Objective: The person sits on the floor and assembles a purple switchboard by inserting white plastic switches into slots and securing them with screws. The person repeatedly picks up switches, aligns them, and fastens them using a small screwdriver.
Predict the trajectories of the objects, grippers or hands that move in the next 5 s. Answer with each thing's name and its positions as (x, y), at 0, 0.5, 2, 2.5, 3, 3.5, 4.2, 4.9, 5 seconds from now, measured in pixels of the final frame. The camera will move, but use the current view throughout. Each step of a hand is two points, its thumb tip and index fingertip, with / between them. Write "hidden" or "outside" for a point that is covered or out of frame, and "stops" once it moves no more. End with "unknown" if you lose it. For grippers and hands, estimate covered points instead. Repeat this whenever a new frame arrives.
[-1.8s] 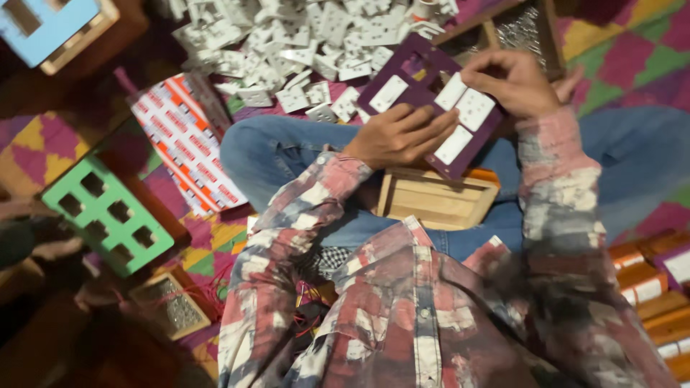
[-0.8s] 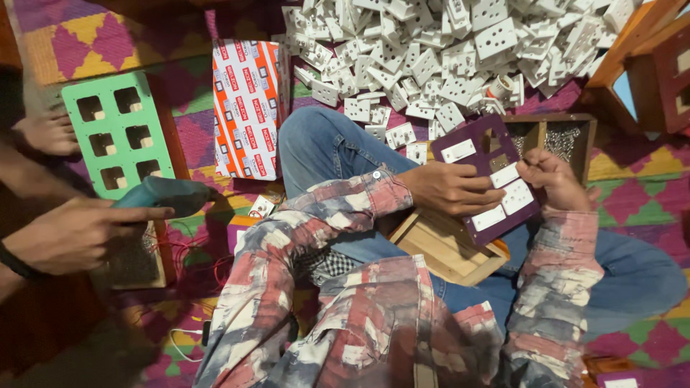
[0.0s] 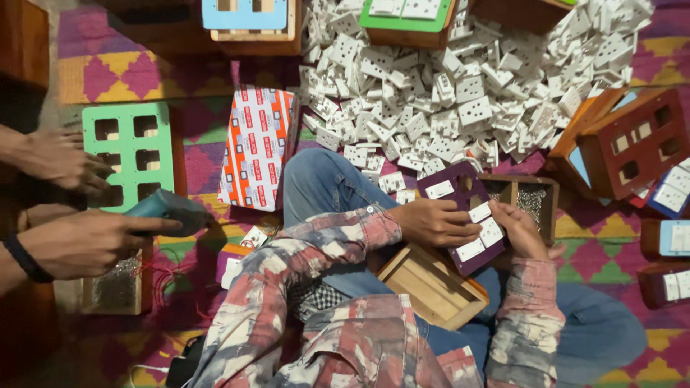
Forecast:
purple switchboard panel: (464, 218) (464, 205) (456, 206) (456, 206) (458, 206) (462, 202) (453, 195) (453, 201) (453, 201)
left hand: (456, 239)/(474, 233) (458, 228)/(474, 222) (448, 229)/(470, 224) (451, 226)/(471, 222) (449, 226)/(471, 222) (447, 214)/(482, 200) (434, 204)/(481, 183) (423, 209)/(480, 196) (423, 212)/(479, 196)
right hand: (491, 201)/(482, 203) (499, 193)/(490, 191) (484, 186)/(477, 188) (483, 186)/(477, 187) (486, 187)/(478, 189) (498, 188)/(496, 184) (497, 196)/(487, 195) (515, 196)/(485, 194) (514, 196)/(484, 193)

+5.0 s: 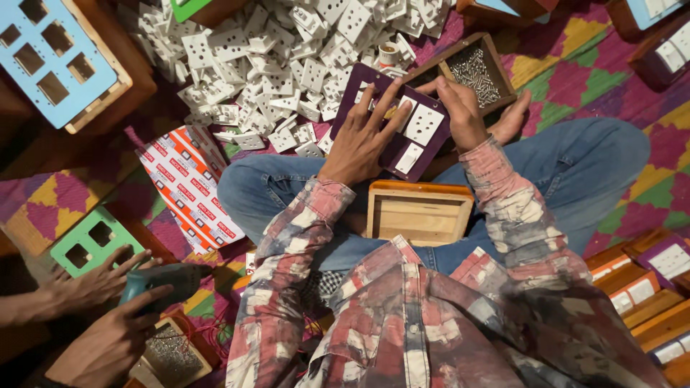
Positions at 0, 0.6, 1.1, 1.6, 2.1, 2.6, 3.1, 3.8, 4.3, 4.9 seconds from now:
purple switchboard panel: (392, 122) (391, 124) (393, 129) (404, 124) (332, 108) (331, 109) (333, 108) (340, 107) (349, 111) (355, 114)
left hand: (376, 148)/(409, 103) (380, 163)/(400, 103) (386, 166)/(395, 101) (407, 172)/(376, 94) (325, 131)/(355, 94) (315, 123)/(353, 98) (316, 123)/(352, 95) (313, 119)/(341, 96) (325, 122)/(356, 109) (338, 127)/(363, 112)
right hand: (443, 80)/(417, 94) (450, 89)/(413, 95) (441, 87)/(405, 94) (449, 86)/(420, 105) (431, 109)/(428, 98) (422, 107)/(423, 98) (426, 111)/(425, 103) (417, 102)/(424, 98) (405, 93)/(408, 87) (395, 101)/(397, 98)

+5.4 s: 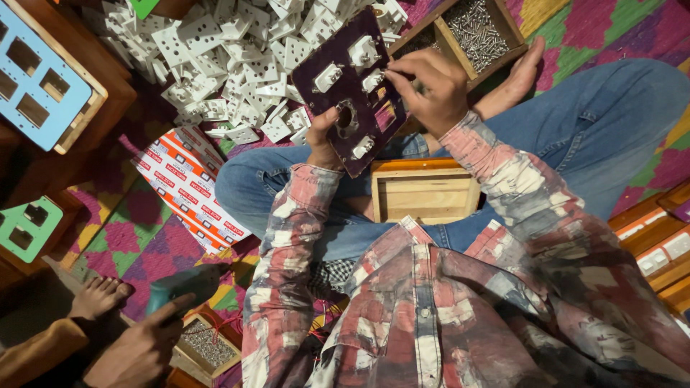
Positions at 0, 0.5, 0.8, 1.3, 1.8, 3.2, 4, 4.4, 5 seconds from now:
purple switchboard panel: (349, 91) (348, 91) (346, 91) (344, 91) (364, 90) (361, 79) (358, 83) (358, 82) (361, 77)
left hand: (331, 110)/(358, 93) (327, 108)/(350, 86) (320, 107)/(348, 85) (317, 104)/(347, 80) (340, 94)/(358, 97) (321, 70)/(353, 54) (314, 74)/(357, 43) (313, 72)/(356, 37) (317, 64)/(351, 43)
right hand: (388, 73)/(393, 68) (390, 72)/(391, 67) (389, 73)/(391, 67) (387, 73)/(392, 67) (396, 72)/(395, 62) (392, 76)/(391, 51) (394, 75)/(397, 53) (392, 71)/(393, 40) (385, 57)/(392, 48)

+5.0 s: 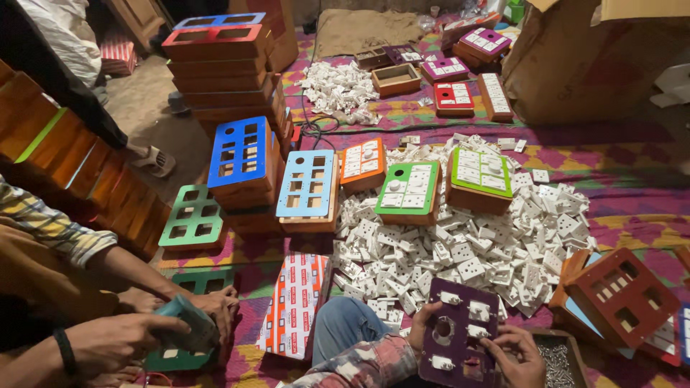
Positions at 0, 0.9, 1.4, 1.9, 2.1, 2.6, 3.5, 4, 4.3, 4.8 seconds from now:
purple switchboard panel: (459, 334) (459, 335) (460, 337) (461, 339) (461, 340) (461, 341) (451, 321) (453, 326) (457, 328) (491, 336)
left hand: (437, 303)/(465, 310) (438, 303)/(462, 308) (440, 305)/(467, 315) (442, 310)/(468, 319) (444, 310)/(470, 321) (445, 311)/(472, 323) (435, 297)/(462, 299) (439, 303)/(462, 305) (443, 312)/(464, 312) (449, 312)/(479, 319)
right hand: (482, 337)/(490, 336) (486, 342)/(492, 336) (485, 342)/(490, 337) (485, 344)/(489, 338) (484, 345)/(488, 339) (484, 344)/(489, 339) (469, 363)/(472, 321) (481, 363)/(475, 326) (475, 346)/(480, 330) (493, 344)/(495, 328)

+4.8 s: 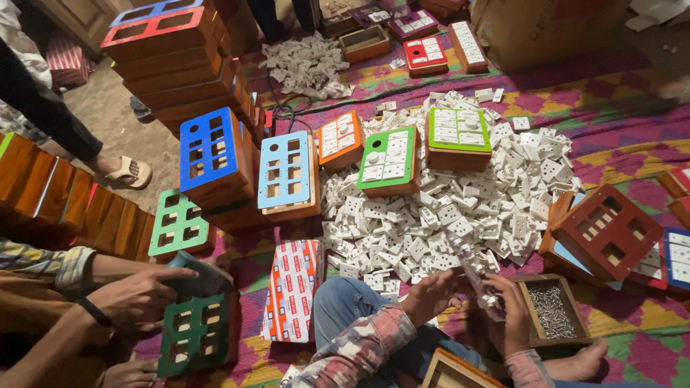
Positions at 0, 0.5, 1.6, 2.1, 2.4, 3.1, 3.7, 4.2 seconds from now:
purple switchboard panel: (481, 289) (489, 274) (465, 286) (395, 240) (386, 239) (414, 251) (423, 254) (448, 267)
white plastic switch: hidden hidden hidden hidden hidden (475, 285) (500, 269) (498, 312)
left hand: (437, 273)/(468, 274) (461, 285)/(426, 253) (454, 301)/(448, 292) (397, 254)/(388, 249) (391, 252)/(386, 248) (414, 266)/(407, 262) (417, 269)/(406, 259) (437, 285)/(433, 276)
right hand: (485, 296)/(485, 280) (497, 294)/(493, 293) (516, 305)/(501, 294) (498, 302)/(487, 301) (464, 320)/(464, 309) (472, 294)/(481, 276) (494, 278)/(508, 275) (498, 331)/(505, 322)

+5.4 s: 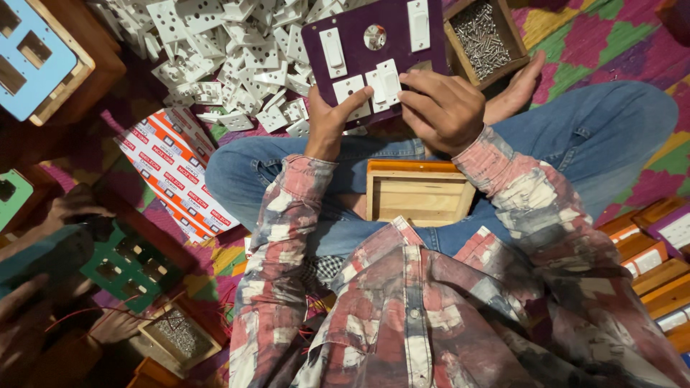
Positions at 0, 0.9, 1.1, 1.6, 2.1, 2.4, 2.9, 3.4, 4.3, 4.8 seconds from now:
purple switchboard panel: (376, 56) (322, 57) (315, 46) (355, 39) (353, 41) (353, 40) (357, 45) (347, 39) (364, 46) (373, 53)
white plastic switch: (390, 82) (383, 92) (331, 64) (349, 59) (369, 54) (370, 54) (370, 55) (360, 52) (375, 63) (383, 70)
left hand: (367, 92)/(360, 79) (347, 89)/(324, 64) (343, 91)/(316, 63) (349, 68)/(306, 59) (352, 66)/(342, 46) (352, 65)/(342, 44) (355, 65)/(343, 46) (352, 67)/(331, 45) (363, 73)/(349, 52) (371, 74)/(355, 52)
right hand: (406, 105)/(406, 92) (360, 110)/(369, 70) (415, 37)/outside (432, 49)/(439, 1) (465, 35)/(447, 21) (466, 32)/(457, 13) (464, 13)/(469, 2) (447, 24)/(445, 4) (426, 39)/(423, 25) (433, 25)/(433, 11)

